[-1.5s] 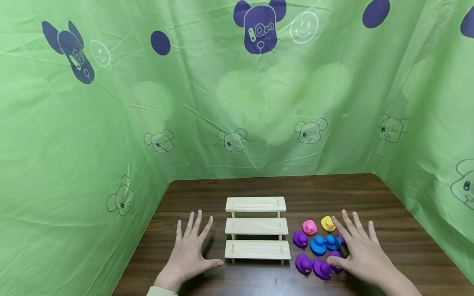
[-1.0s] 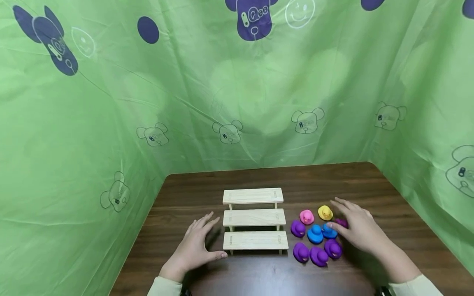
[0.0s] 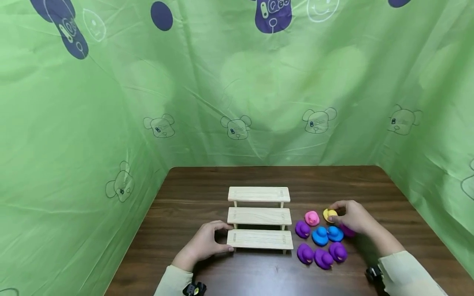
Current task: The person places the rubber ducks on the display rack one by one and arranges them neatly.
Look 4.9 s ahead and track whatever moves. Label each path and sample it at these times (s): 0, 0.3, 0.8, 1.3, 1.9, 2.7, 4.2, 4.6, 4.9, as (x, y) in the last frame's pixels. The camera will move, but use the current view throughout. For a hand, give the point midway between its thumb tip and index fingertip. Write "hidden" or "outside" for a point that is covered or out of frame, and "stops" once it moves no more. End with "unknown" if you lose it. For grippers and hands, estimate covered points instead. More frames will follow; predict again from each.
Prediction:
yellow rubber duck: (330, 215) (328, 211) (299, 190) (266, 185) (244, 191) (237, 191) stops
right hand: (329, 216) (327, 212) (300, 188) (264, 183) (239, 188) (234, 189) (310, 207) (310, 216) (310, 218)

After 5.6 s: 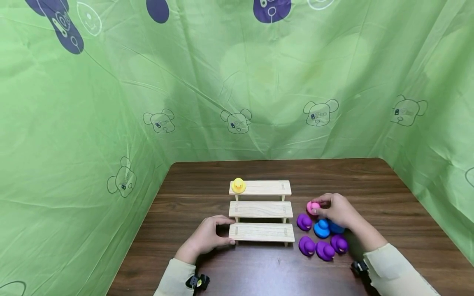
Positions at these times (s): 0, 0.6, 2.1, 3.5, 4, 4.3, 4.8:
pink rubber duck: (313, 208) (308, 188) (275, 175) (261, 186) stops
right hand: (312, 208) (308, 187) (275, 174) (259, 184) stops

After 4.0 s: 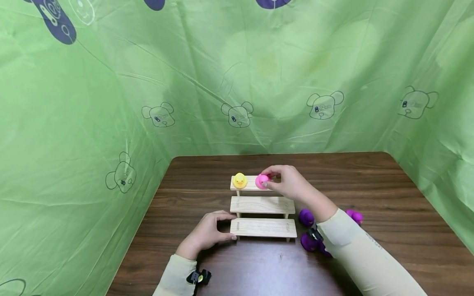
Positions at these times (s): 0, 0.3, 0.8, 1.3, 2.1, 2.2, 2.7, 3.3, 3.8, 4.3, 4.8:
right hand: (262, 182) (262, 182) (262, 182) (278, 178) (326, 183) (331, 185) (350, 200) (355, 213) stops

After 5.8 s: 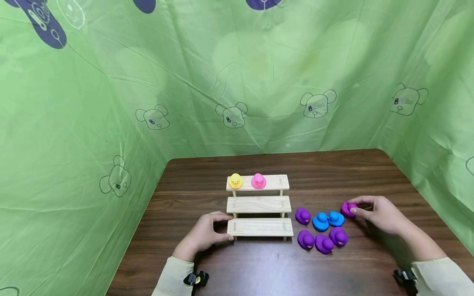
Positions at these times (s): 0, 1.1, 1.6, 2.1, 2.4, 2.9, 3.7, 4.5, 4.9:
magenta rubber duck: (349, 210) (328, 191) (316, 185) (302, 178) (295, 177) (287, 178) (279, 180) stops
right hand: (351, 208) (329, 190) (318, 184) (303, 178) (296, 176) (287, 176) (277, 179) stops

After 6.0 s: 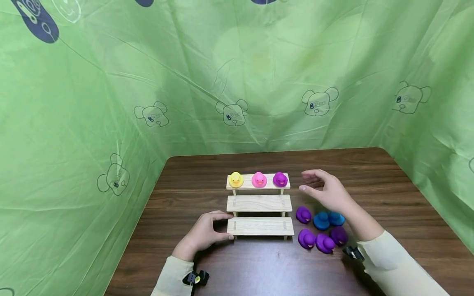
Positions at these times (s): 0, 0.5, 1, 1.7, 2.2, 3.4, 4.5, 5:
purple rubber duck: (304, 215) (304, 215) (303, 215) (303, 216) (303, 213) (295, 204) (262, 206) (248, 206)
right hand: (301, 182) (302, 201) (302, 213) (302, 217) (303, 214) (295, 204) (260, 207) (245, 207)

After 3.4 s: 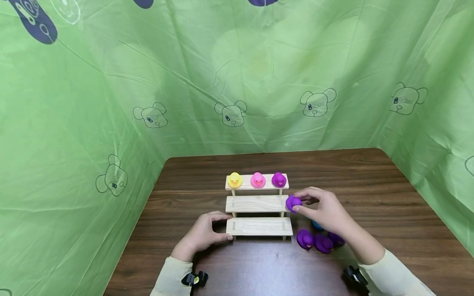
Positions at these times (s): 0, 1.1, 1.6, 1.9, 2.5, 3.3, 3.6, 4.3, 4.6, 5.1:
purple rubber duck: (293, 204) (261, 206) (247, 206) (242, 204) (236, 203) stops
right hand: (294, 204) (259, 207) (244, 208) (238, 205) (231, 205) (230, 204) (230, 205) (234, 205) (240, 205) (259, 208)

